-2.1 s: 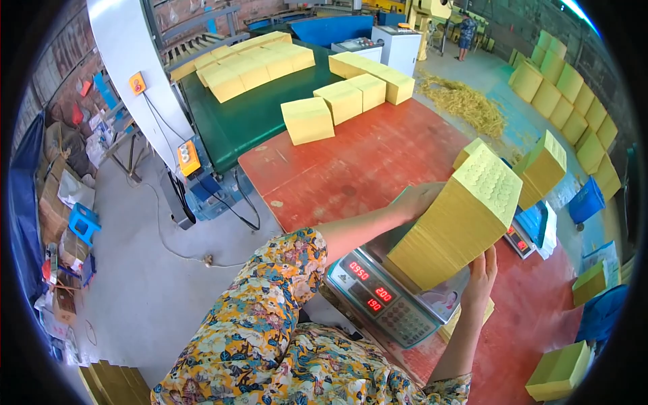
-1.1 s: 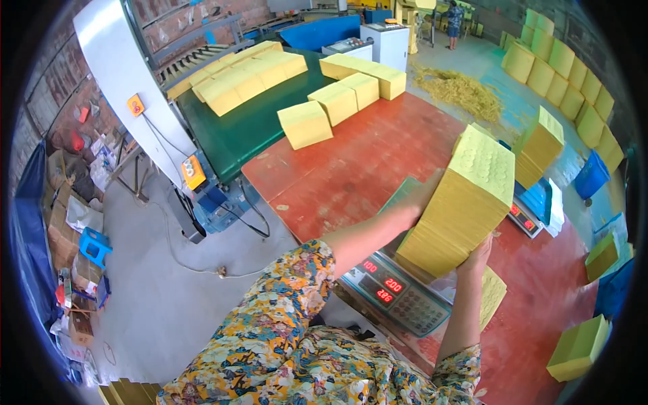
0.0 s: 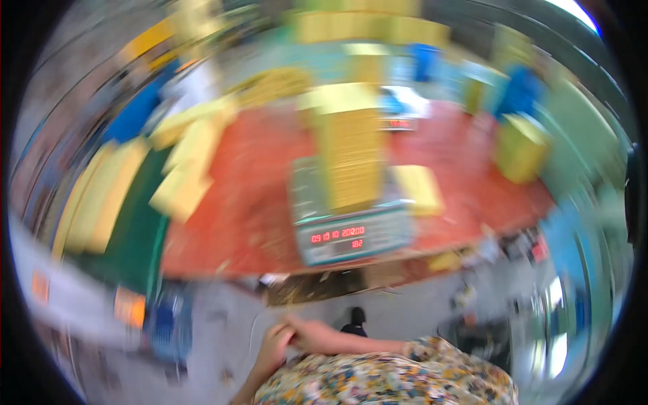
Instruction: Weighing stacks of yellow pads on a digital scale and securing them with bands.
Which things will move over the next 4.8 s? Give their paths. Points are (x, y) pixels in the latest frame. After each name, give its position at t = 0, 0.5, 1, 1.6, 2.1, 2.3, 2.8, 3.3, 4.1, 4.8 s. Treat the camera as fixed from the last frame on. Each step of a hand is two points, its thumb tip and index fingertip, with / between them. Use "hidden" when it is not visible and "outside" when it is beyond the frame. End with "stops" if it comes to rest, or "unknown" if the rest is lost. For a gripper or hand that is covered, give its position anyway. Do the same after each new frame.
left hand: (285, 326)/(294, 327) (114, 242)/(128, 242) (175, 246)/(154, 251) (411, 320)/(412, 314) (398, 327)/(402, 317) (408, 327)/(408, 318) (414, 318)/(417, 308) (414, 317)/(416, 308) (372, 315)/(375, 307) (405, 322)/(407, 314)
right hand: (286, 339)/(281, 318) (306, 341)/(298, 330) (391, 332)/(383, 328) (397, 335)/(387, 334) (392, 339)/(381, 334) (399, 338)/(389, 334) (408, 327)/(400, 325) (406, 326)/(399, 326) (367, 327)/(355, 322) (400, 334)/(393, 331)

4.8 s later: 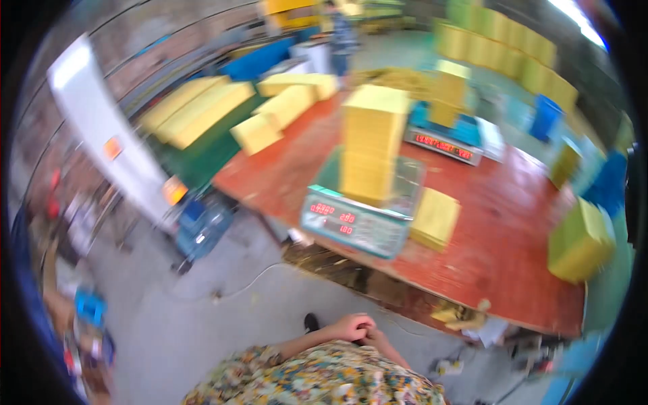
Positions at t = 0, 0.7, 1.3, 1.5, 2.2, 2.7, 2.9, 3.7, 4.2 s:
tall stack of yellow pads: (373, 144) (373, 144) (373, 144) (373, 144) (373, 144) (373, 144) (375, 128) (376, 125) (371, 122)
left hand: (360, 330)/(369, 326) (349, 320)/(357, 314) (303, 277)/(312, 277) (303, 275)/(314, 275) (313, 195)/(321, 194) (342, 64)/(348, 73) (376, 73)/(383, 90) (356, 90)/(376, 103) (353, 90)/(375, 103)
right hand: (351, 339)/(350, 333) (342, 328)/(340, 321) (294, 282)/(297, 275) (298, 281)/(300, 275) (358, 256)/(356, 247) (411, 152)/(406, 148) (414, 132)/(406, 131) (382, 164)/(410, 151) (383, 160)/(408, 146)

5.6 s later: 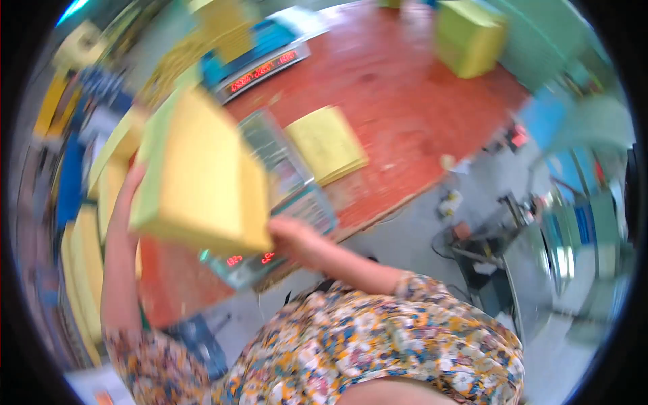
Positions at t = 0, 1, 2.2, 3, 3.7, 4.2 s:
tall stack of yellow pads: (200, 174) (390, 54) (456, 59) stops
left hand: (141, 167)/(161, 158) (359, 41)/(364, 51) (190, 246)/(177, 240) (152, 277)/(130, 278) (128, 306)/(142, 298) (129, 286)/(143, 279)
right hand: (271, 229)/(261, 230) (410, 85)/(400, 92) (308, 254)/(299, 260) (236, 338)/(235, 339) (191, 302)/(189, 299) (170, 283)/(162, 267)

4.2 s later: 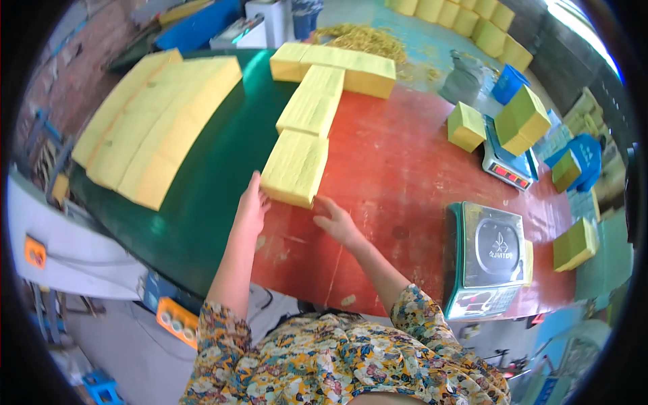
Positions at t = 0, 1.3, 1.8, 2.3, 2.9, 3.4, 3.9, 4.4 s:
short stack of yellow pads: (354, 71) (339, 68) (371, 84) (384, 140) (364, 185) (380, 229) (360, 267) (322, 276)
short stack of yellow pads: (380, 76) (380, 76) (409, 88) (436, 136) (409, 164) (429, 219) (412, 290) (413, 267)
left hand: (256, 172)/(264, 178) (352, 245)/(348, 227) (362, 250)/(356, 231) (357, 230)/(345, 203) (387, 172)/(368, 153) (408, 220)/(390, 193) (378, 258)/(364, 229) (298, 254)/(286, 234)
right hand: (316, 219)/(316, 196) (342, 55)/(350, 50) (379, 71)/(388, 68) (385, 127)/(392, 116) (404, 132)/(404, 124) (429, 184)/(436, 171) (419, 255)/(420, 241) (353, 295)/(336, 291)

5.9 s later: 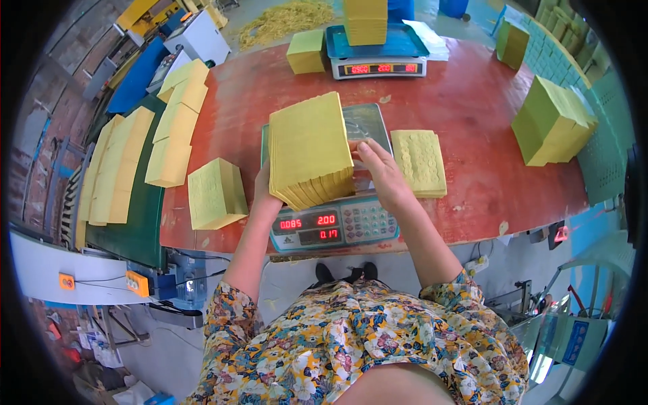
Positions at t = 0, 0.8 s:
short stack of yellow pads: (310, 150) (319, 135)
left hand: (287, 165)/(286, 152) (271, 132)/(302, 130)
right hand: (361, 147)/(347, 151) (348, 149)/(351, 129)

